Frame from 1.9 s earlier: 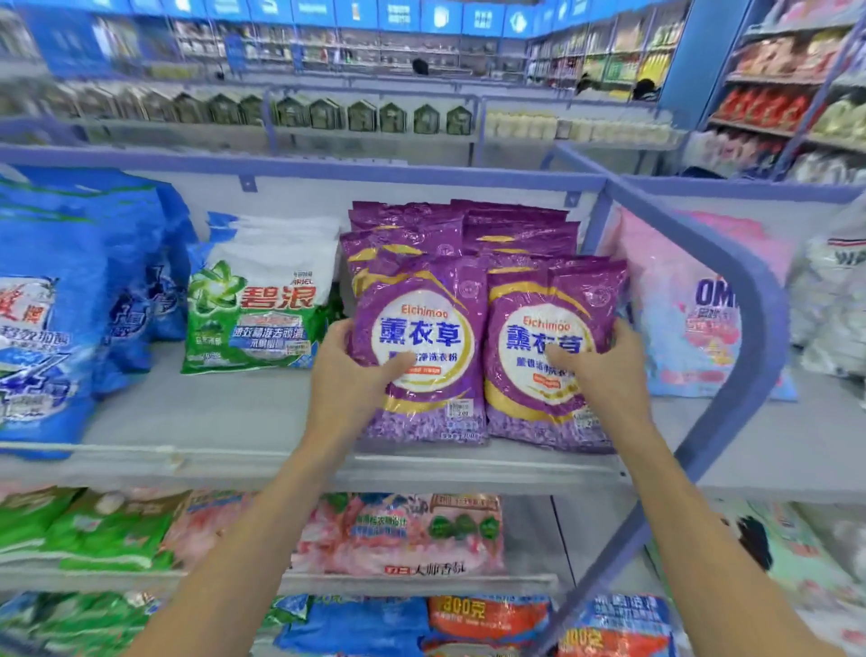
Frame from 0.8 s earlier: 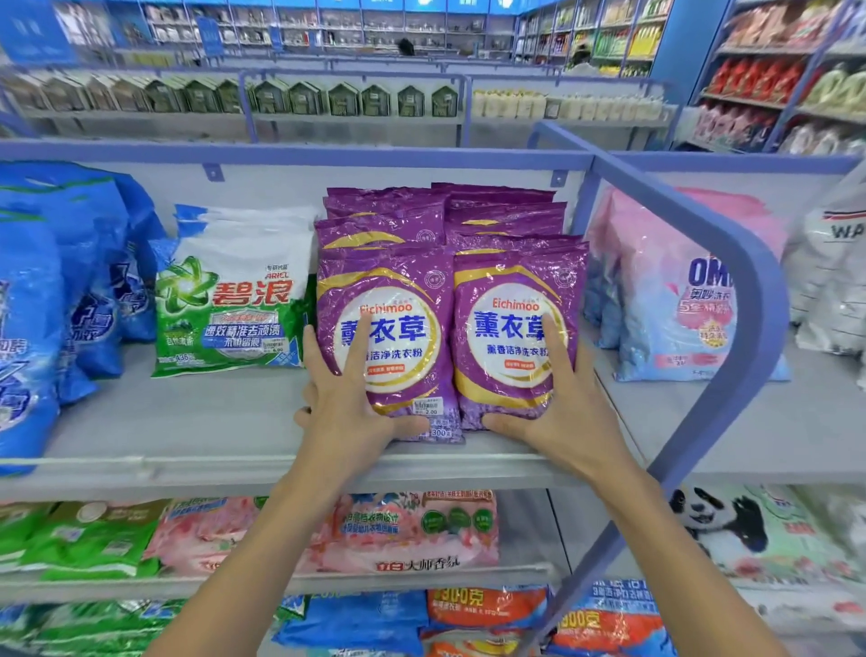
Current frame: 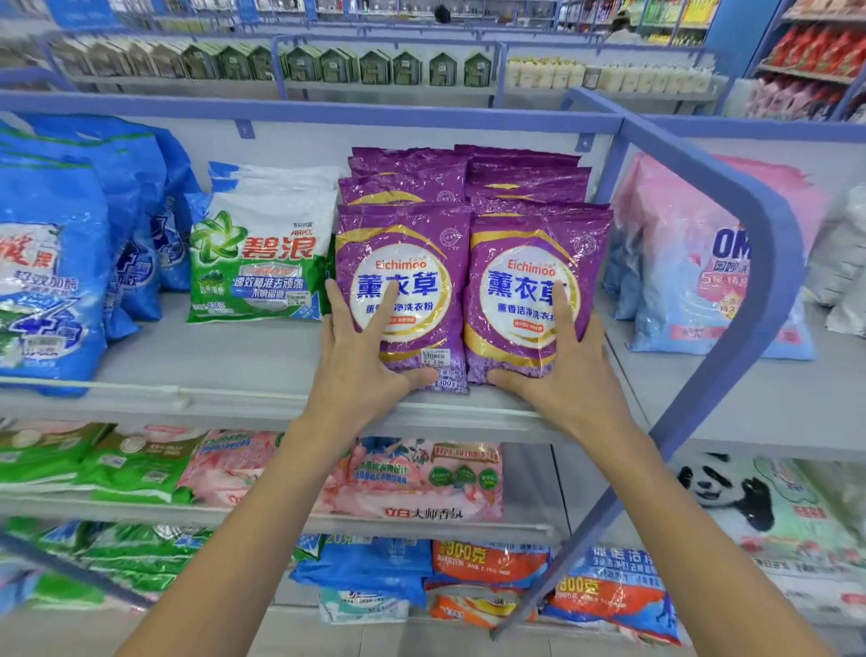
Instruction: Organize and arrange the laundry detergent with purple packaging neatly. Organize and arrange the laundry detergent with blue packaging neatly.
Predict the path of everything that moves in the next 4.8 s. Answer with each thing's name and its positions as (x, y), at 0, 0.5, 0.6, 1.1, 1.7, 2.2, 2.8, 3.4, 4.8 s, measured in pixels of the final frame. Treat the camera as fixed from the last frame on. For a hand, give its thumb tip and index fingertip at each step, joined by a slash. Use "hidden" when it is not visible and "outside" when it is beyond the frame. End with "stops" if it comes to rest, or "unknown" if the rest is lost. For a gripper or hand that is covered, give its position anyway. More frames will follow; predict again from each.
left hand: (438, 373)/(393, 280) (399, 393)/(367, 336) (385, 414)/(356, 353) (204, 643)/(189, 549) outside outside outside outside outside
right hand: (487, 372)/(561, 281) (508, 385)/(542, 339) (506, 400)/(538, 349) (342, 606)/(378, 518) outside/(56, 644) outside outside outside outside

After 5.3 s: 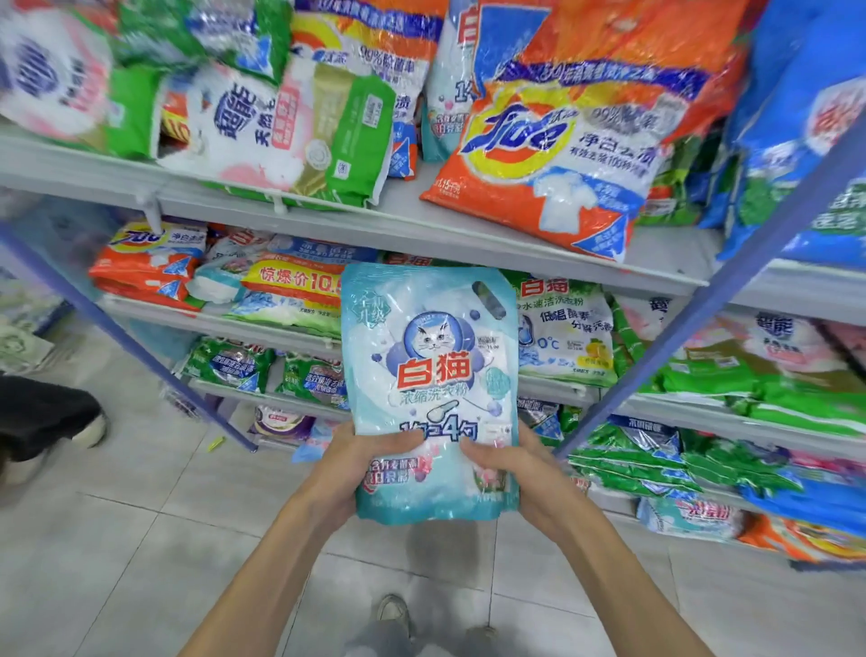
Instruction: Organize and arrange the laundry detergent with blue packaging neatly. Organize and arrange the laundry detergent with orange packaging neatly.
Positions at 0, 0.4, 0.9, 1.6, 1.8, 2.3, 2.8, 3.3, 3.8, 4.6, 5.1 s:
teal White Cat detergent pouch: (432, 390) (472, 376) (495, 266) (416, 80) (424, 51) (419, 88) (424, 90) (430, 82) (466, 80) outside outside
large orange Tide detergent bag: (568, 140) (568, 140) (568, 140) (568, 140) (568, 140) (568, 140) (568, 140) (581, 123) (696, 36) (492, 84) (461, 95)
left hand: (421, 447)/(420, 415) (451, 450)/(450, 403) (483, 327)/(468, 296) (385, 119)/(380, 98) (394, 94)/(380, 70) (392, 97)/(369, 81) (430, 128)/(394, 93) (450, 193)/(420, 100) (508, 180)/(464, 100) (442, 95)/(439, 106) (411, 108)/(413, 100)
right hand: (454, 456)/(463, 419) (503, 473)/(484, 412) (525, 353)/(522, 292) (433, 156)/(436, 109) (431, 117)/(451, 75) (458, 113)/(480, 97) (578, 162)/(642, 158) (576, 163)/(599, 143) (682, 99)/(726, 75) (540, 130)/(556, 103) (623, 149)/(665, 168)

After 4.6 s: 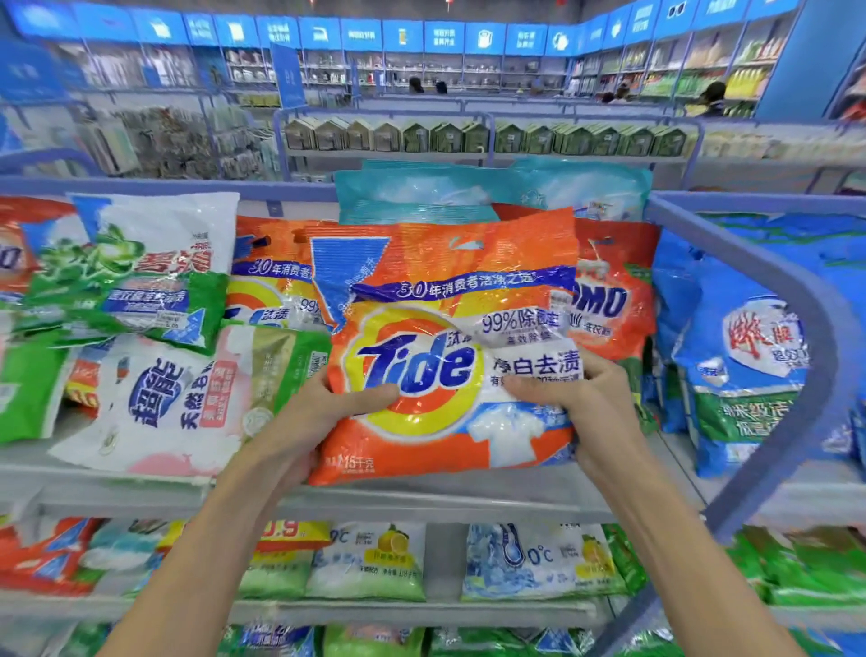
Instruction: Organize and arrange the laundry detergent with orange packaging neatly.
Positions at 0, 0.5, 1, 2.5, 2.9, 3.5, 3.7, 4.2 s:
large orange Tide detergent bag: (447, 352) (414, 360) (411, 363) hidden hidden (402, 487) stops
red and green OMO detergent bag: (606, 309) (606, 309) (592, 342) hidden hidden hidden hidden hidden
left hand: (404, 406)/(392, 366) (368, 404)/(365, 364) (365, 393)/(359, 369) unknown
right hand: (505, 397)/(514, 366) (581, 382)/(619, 384) (563, 385)/(576, 373) unknown

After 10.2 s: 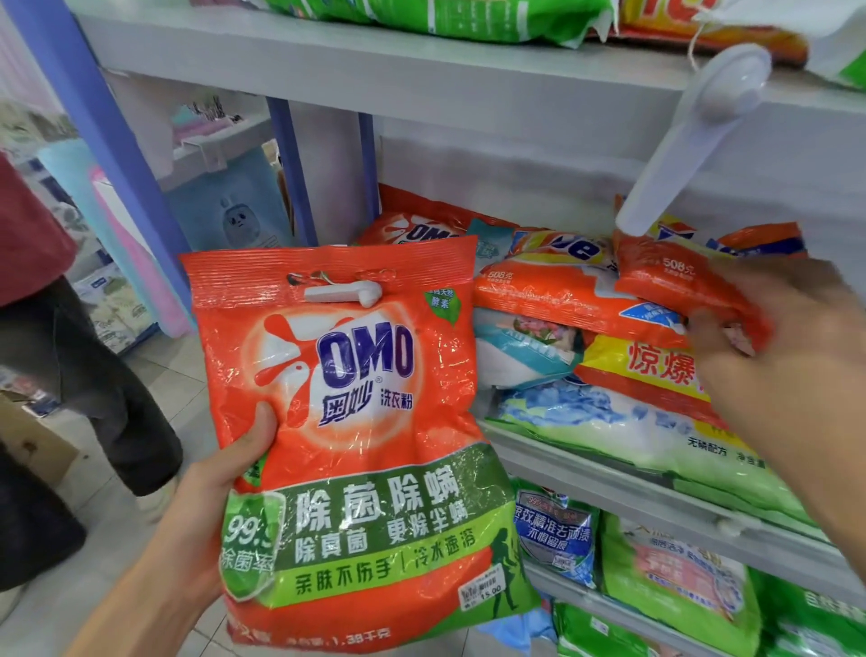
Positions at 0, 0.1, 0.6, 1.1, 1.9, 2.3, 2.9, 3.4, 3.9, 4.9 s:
red and green OMO detergent bag: (359, 447) (363, 442) (376, 390) (401, 275) (383, 284) (377, 275) (353, 281) stops
small orange Tide detergent bag: (568, 282) (568, 282) (568, 282) (568, 282) (568, 282) (568, 282) (582, 274) (565, 291) (578, 312) (566, 492)
small orange Tide detergent bag: (704, 271) (714, 267) (680, 262) (680, 262) (680, 262) (680, 262) (741, 288) (761, 299) (775, 325) hidden
left hand: (280, 410)/(319, 421) (285, 433)/(337, 415) (296, 303)/(348, 345) (350, 193)/(326, 191) (399, 324)/(386, 265) (455, 312)/(450, 278) (610, 255)/(545, 259) (595, 318)/(550, 292) (605, 345)/(546, 305) (510, 418)/(558, 414)
right hand: (714, 309)/(712, 250) (650, 311)/(648, 264) (400, 336)/(429, 300) (450, 233)/(470, 214) (463, 287)/(462, 277) (581, 299)/(572, 276) (696, 257)/(727, 311) (741, 308)/(768, 314) (779, 358)/(794, 369) unknown

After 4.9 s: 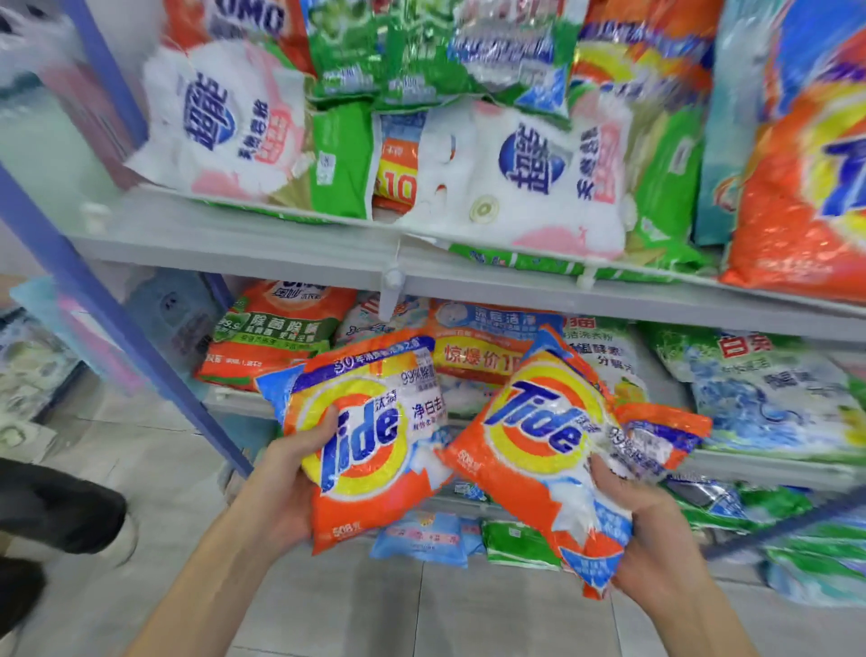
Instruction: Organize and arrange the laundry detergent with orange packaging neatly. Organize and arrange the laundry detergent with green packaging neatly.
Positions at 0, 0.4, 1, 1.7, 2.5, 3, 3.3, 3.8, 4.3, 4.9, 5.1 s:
small orange Tide detergent bag: (368, 433) (346, 422) (324, 383) (493, 453) (552, 456) (582, 380) (605, 356) (644, 414) (668, 406) hidden hidden
small orange Tide detergent bag: (562, 450) (719, 509) hidden outside (722, 510) (697, 414) (681, 377) (705, 380) (827, 364) stops
left hand: (342, 410)/(371, 403) (306, 362)/(347, 359) (319, 382)/(353, 354) (543, 418)/(555, 402) (616, 468)/(607, 465) (604, 375)/(596, 379) (624, 348)/(608, 339) (662, 382)/(598, 337) (624, 435)/(585, 392) (547, 348)/(511, 281) (507, 251)/(478, 195)
right hand: (594, 478)/(544, 441) (767, 549)/(622, 438) (785, 434)/(735, 412) (719, 450)/(662, 427) (700, 466)/(668, 463) (686, 385)/(685, 390) (670, 335)/(671, 358) (668, 358)/(668, 358) (675, 386)/(662, 376) (657, 313)/(641, 272) (644, 219)/(639, 186)

